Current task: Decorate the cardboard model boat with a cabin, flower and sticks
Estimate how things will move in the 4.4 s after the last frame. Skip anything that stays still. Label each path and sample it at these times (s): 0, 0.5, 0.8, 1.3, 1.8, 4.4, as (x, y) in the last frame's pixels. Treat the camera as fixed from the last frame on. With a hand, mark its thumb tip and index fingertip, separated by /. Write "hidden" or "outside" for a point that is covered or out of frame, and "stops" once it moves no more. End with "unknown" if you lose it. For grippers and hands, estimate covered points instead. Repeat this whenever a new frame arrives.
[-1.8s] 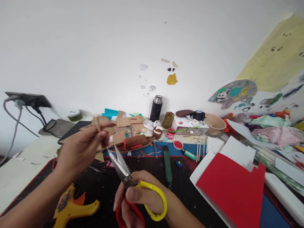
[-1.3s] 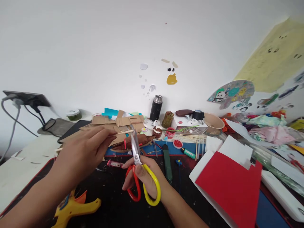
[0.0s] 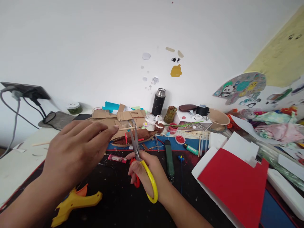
long wooden stick: (85, 136) (98, 142) (96, 142) (98, 143) (98, 144) hidden
left hand: (106, 134)/(121, 132) (115, 138)/(126, 137) (114, 138)/(126, 136) (116, 140)/(127, 138) (118, 142)/(126, 139) unknown
right hand: (130, 161)/(125, 161) (125, 161)/(125, 163) (129, 158)/(127, 161) (129, 157)/(127, 161) (130, 157)/(128, 162) (131, 159)/(136, 169)

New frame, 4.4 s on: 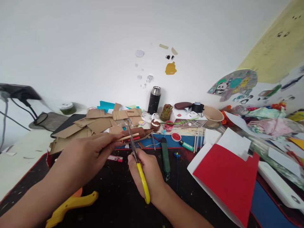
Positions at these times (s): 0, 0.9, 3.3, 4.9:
long wooden stick: hidden (97, 150) (101, 140) (99, 145)
black smartphone: (68, 124) (68, 124) (77, 120) (63, 127)

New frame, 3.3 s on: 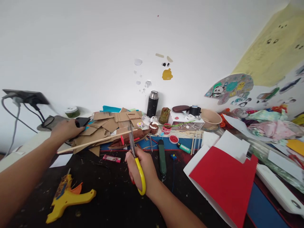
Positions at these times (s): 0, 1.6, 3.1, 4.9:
black smartphone: (80, 123) (67, 129) stops
left hand: (90, 127)/(78, 125) (69, 118)/(75, 118) (108, 139)/(119, 137) unknown

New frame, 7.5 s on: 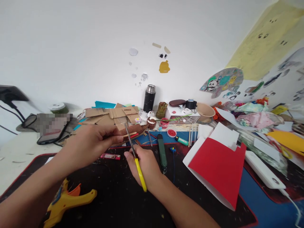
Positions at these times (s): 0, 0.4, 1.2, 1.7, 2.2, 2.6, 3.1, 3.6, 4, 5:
scissors with red and yellow handles: (135, 156) (138, 153) (138, 153) (137, 152) (135, 156) (135, 156) (140, 151) (136, 153) stops
long wooden stick: (97, 144) (102, 141) (98, 137) (97, 137) (99, 140) (101, 144) (106, 138) (101, 139) (99, 139) (97, 138)
left hand: (120, 135)/(114, 144) (122, 134)/(119, 136) (110, 138)/(122, 136) (110, 139)/(124, 136) unknown
right hand: (124, 153)/(128, 159) (128, 149)/(131, 156) (122, 152)/(129, 156) (124, 150)/(129, 157) (125, 153)/(130, 159) (127, 152)/(130, 158) (131, 147)/(133, 154) (124, 152)/(129, 156) (119, 156)/(128, 158) (123, 154)/(128, 159)

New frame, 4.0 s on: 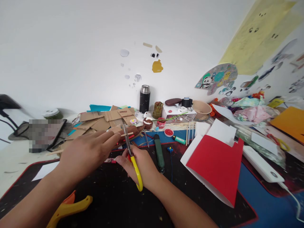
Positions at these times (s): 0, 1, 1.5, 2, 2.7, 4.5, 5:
scissors with red and yellow handles: (131, 155) (131, 157) (131, 159) (130, 160) (133, 156) (130, 162) (133, 156)
long wooden stick: (92, 143) (90, 143) (91, 146) (92, 149) (91, 141) (93, 150) (91, 142)
right hand: (113, 159)/(123, 161) (119, 158)/(124, 162) (120, 157)/(124, 162) (120, 157)/(123, 162) (123, 154)/(126, 158) (120, 158)/(122, 163) (120, 155)/(124, 160)

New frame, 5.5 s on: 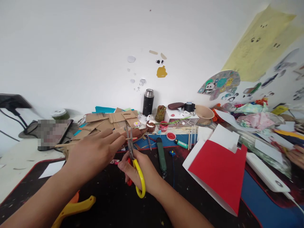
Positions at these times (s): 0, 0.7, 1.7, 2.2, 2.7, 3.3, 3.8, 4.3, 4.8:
long wooden stick: (96, 142) (101, 148) (103, 144) (102, 148) (99, 151) (96, 143) (95, 141) (94, 141) (95, 145)
left hand: (112, 143)/(119, 148) (123, 144)/(117, 152) (123, 140)/(129, 139) (123, 141)/(121, 148) (127, 144)/(113, 157) (115, 140)/(120, 143) (110, 139)/(119, 143) (107, 142)/(119, 144) (109, 144)/(117, 147)
right hand: (114, 162)/(122, 164) (122, 161)/(127, 164) (127, 154)/(128, 159) (125, 157)/(128, 162) (124, 159)/(126, 164) (123, 157)/(126, 162) (116, 159)/(123, 162) (119, 159)/(122, 162) (118, 157)/(125, 166)

